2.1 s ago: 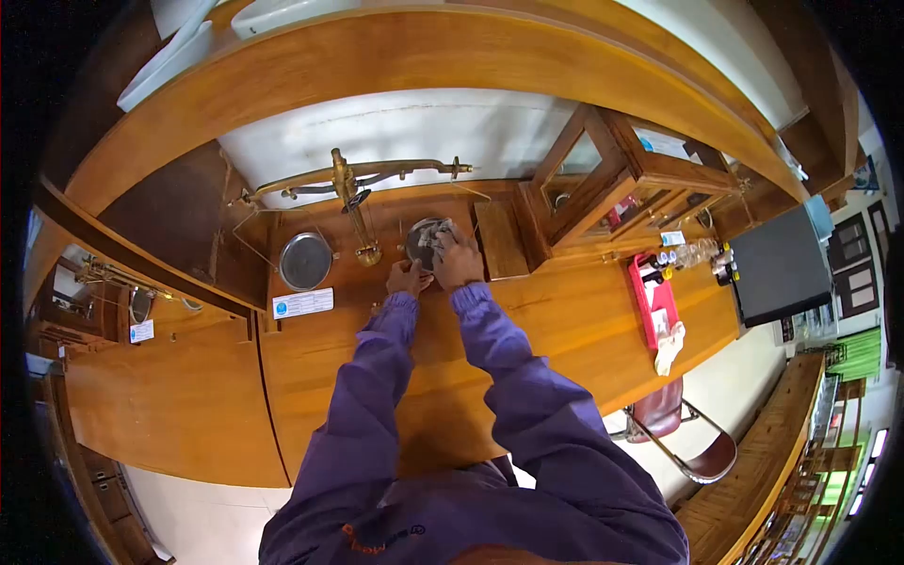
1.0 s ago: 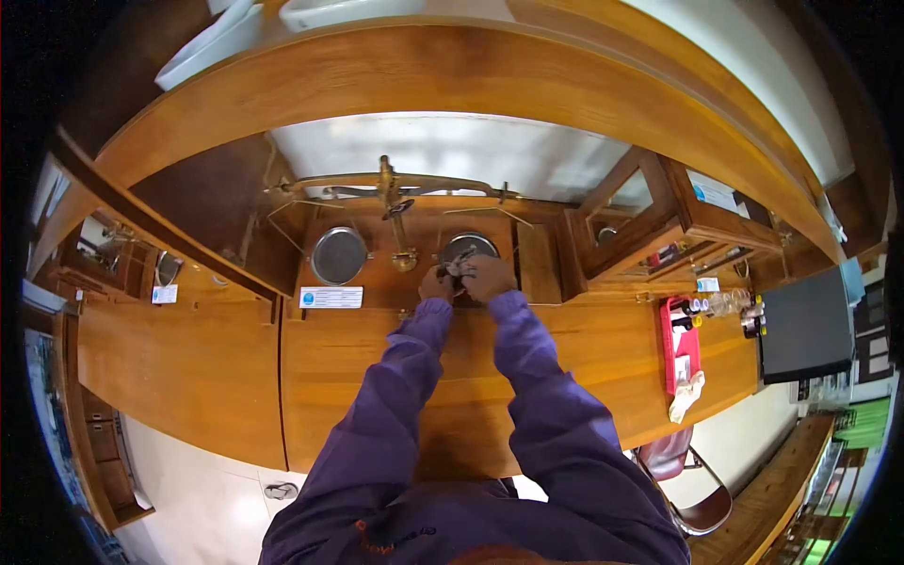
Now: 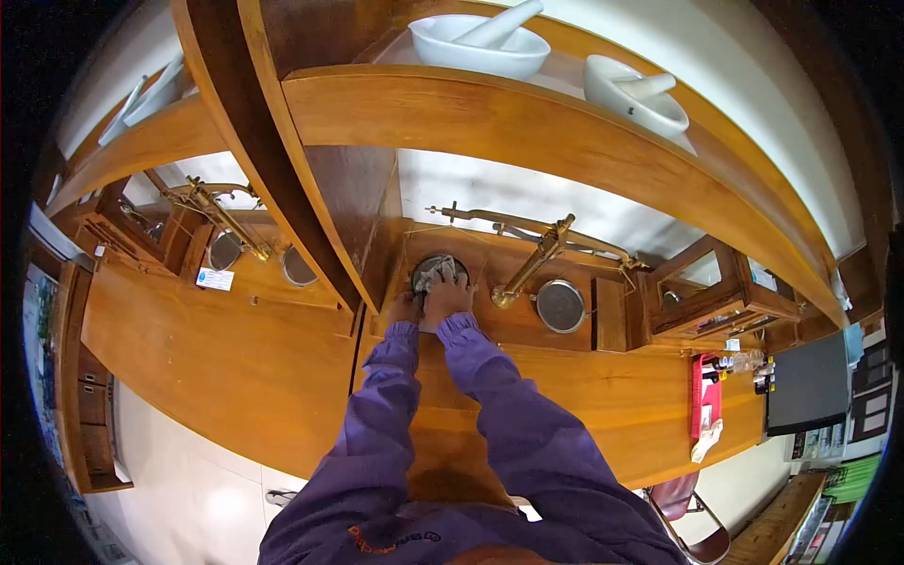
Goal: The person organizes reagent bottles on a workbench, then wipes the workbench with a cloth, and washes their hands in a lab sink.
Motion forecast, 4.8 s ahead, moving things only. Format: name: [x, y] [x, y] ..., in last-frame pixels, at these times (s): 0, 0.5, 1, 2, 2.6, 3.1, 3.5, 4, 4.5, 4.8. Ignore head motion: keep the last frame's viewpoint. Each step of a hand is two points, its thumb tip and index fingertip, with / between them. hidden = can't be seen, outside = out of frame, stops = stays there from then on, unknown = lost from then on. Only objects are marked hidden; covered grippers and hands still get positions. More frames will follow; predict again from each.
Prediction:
grey patterned cloth: [439, 271] [439, 287] [437, 269] [456, 303] [594, 355] [564, 384] [617, 294] [620, 373] [511, 387] [385, 462]
left hand: [421, 296]/[413, 295] [419, 296]/[418, 293] [419, 297]/[418, 293] [422, 298]/[416, 293] [411, 336]/[414, 336] [386, 418]/[386, 416] [430, 425]/[430, 420] [452, 433]/[450, 425] [394, 482]/[392, 471] [364, 501]/[363, 492]
right hand: [431, 299]/[437, 275] [437, 309]/[433, 297] [434, 287]/[435, 276] [455, 329]/[453, 312] [581, 373]/[589, 360] [566, 394]/[574, 379] [604, 316]/[614, 296] [630, 393]/[629, 378] [490, 414]/[503, 394] [393, 480]/[387, 464]

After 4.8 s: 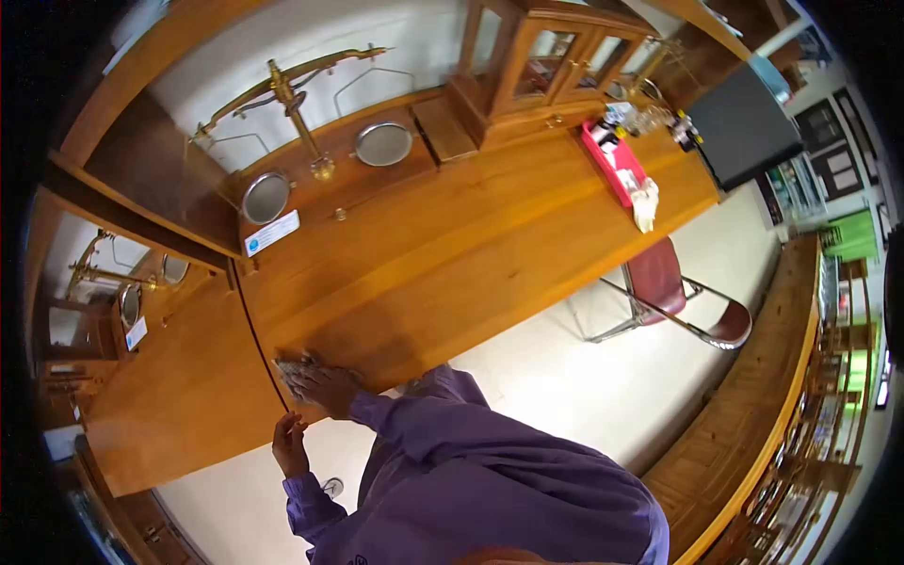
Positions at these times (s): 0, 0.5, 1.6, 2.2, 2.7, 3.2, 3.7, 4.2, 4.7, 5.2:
grey patterned cloth: [297, 374] [518, 243] [425, 236] [247, 285] [396, 229] [300, 311] [533, 209] [473, 172] [303, 339] [213, 417]
left hand: [297, 423]/[294, 415] [349, 385]/[346, 377] [387, 334]/[379, 327] [294, 416]/[288, 407] [295, 398]/[290, 390] [314, 378]/[294, 364] [378, 353]/[346, 332] [384, 372]/[353, 356] [346, 402]/[328, 400] [304, 531]/[295, 524]
right hand: [314, 389]/[300, 376] [508, 270]/[521, 249] [441, 261]/[434, 231] [260, 315]/[252, 288] [403, 257]/[404, 230] [320, 335]/[308, 316] [532, 236]/[533, 212] [468, 197]/[474, 172] [332, 357]/[310, 342] [214, 407]/[208, 391]

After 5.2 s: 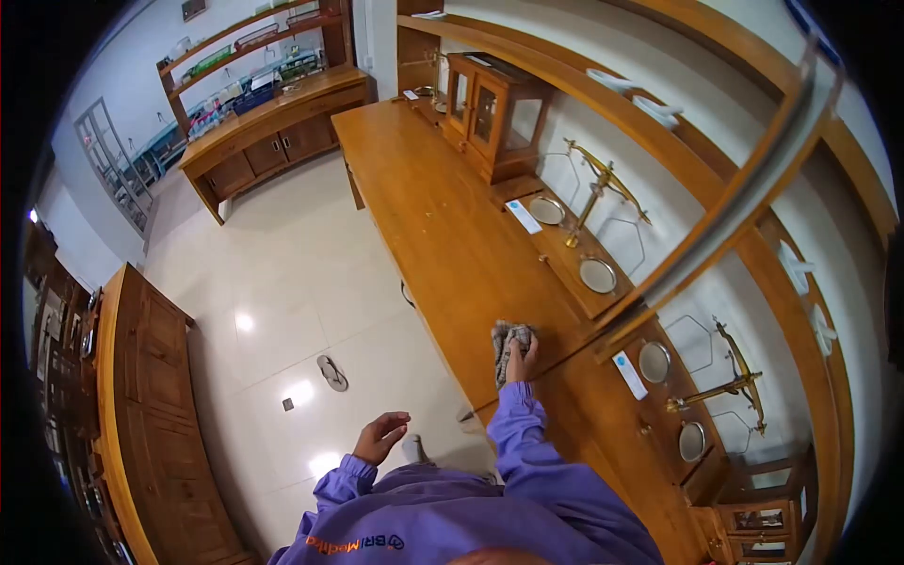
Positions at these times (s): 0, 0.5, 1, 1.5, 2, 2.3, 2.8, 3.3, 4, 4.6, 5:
grey patterned cloth: [508, 343] [479, 318] hidden hidden hidden hidden hidden hidden hidden hidden hidden
left hand: [404, 429]/[406, 417] [286, 337]/[261, 312] [247, 235]/[252, 236] [221, 198]/[217, 201] [192, 185]/[190, 188] [161, 195]/[158, 201] [138, 193]/[137, 197] [139, 183]/[139, 185] [127, 175]/[126, 179] [131, 141]/[125, 145] [134, 122]/[135, 121]
right hand: [513, 341]/[522, 333] [448, 290]/[471, 275] [383, 175]/[386, 173] [259, 167]/[267, 157] [231, 155]/[238, 146] [187, 159]/[191, 152] [159, 172]/[162, 163] [156, 165]/[161, 158] [144, 156]/[148, 150] [151, 127]/[152, 122] [159, 104]/[162, 101]

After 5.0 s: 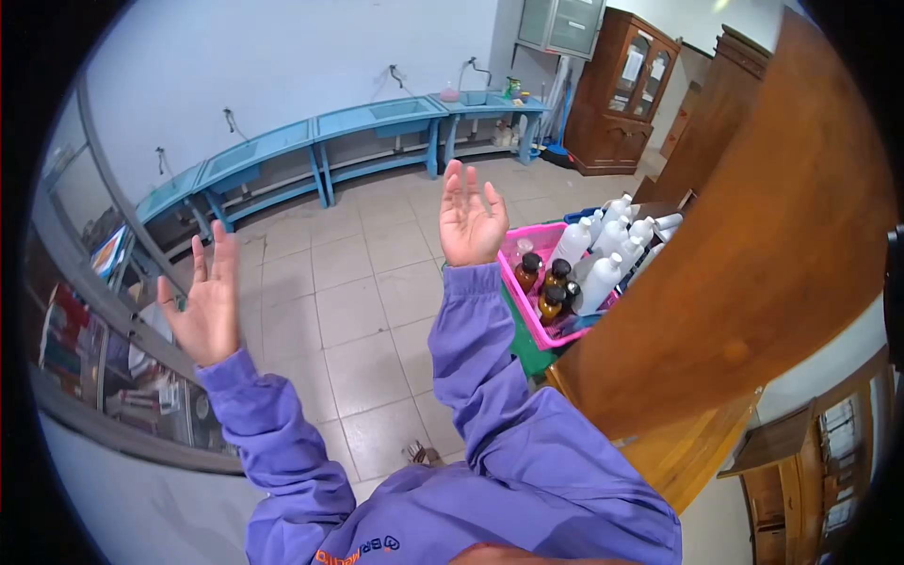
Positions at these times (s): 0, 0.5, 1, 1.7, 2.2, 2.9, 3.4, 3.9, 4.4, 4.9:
left hand: [162, 277]/[173, 239] [271, 107]/[274, 106] [308, 110]/[300, 111] [365, 81]/[363, 81] [367, 73]/[369, 77] [383, 76]/[385, 81] [393, 91]/[396, 95] [399, 93]/[402, 94] [400, 92]/[403, 92] [400, 99]/[402, 100]
right hand: [477, 185]/[488, 170] [451, 84]/[458, 82] [389, 89]/[398, 84] [389, 77]/[397, 74] [389, 66]/[395, 62] [393, 65]/[400, 65] [391, 66]/[397, 65] [392, 67]/[396, 64] [392, 68]/[396, 64] [401, 67]/[405, 66]

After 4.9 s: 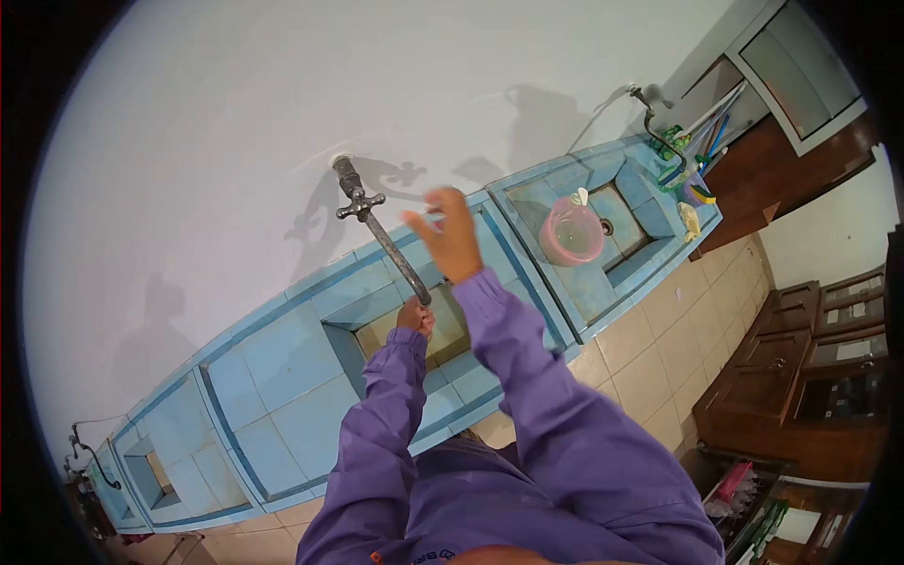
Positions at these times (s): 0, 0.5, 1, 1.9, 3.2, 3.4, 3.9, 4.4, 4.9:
left hand: [416, 294]/[424, 297] [419, 291]/[423, 298] [398, 320]/[389, 318] [406, 297]/[411, 300] [409, 339]/[390, 318] [398, 342]/[381, 323] [390, 327]/[376, 329] [409, 327]/[404, 337] [419, 338]/[399, 321]
right hand: [410, 218]/[431, 201] [445, 282]/[446, 285] [420, 307]/[424, 302] [413, 304]/[412, 307] [360, 221]/[383, 189] [354, 219]/[382, 194] [394, 217]/[414, 221] [427, 316]/[430, 320] [436, 332]/[435, 317]

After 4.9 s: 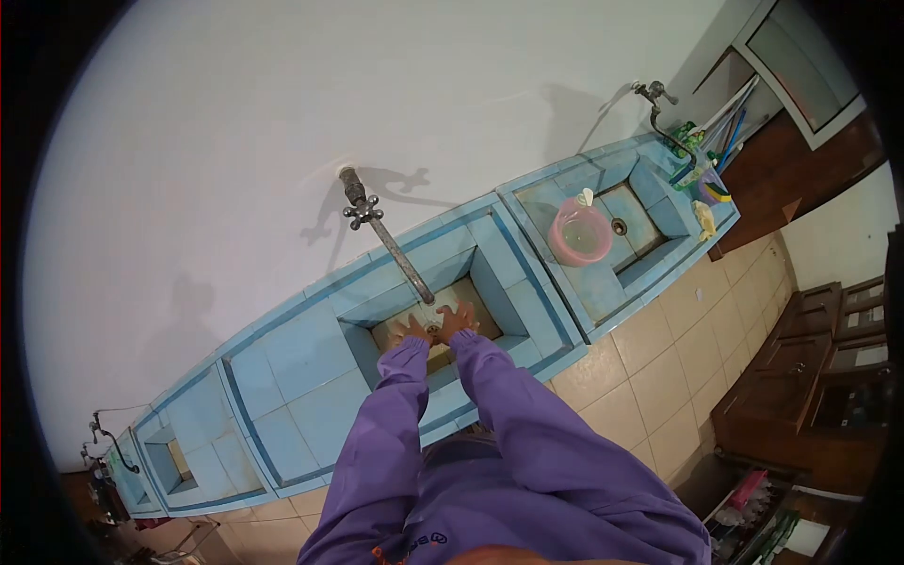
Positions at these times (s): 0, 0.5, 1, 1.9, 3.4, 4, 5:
left hand: [429, 336]/[411, 319] [415, 340]/[389, 328] [406, 340]/[403, 340] [414, 368]/[387, 352] outside outside outside
right hand: [444, 330]/[443, 315] [458, 313]/[463, 316] [461, 320]/[457, 318] [445, 356]/[447, 358] outside outside unknown

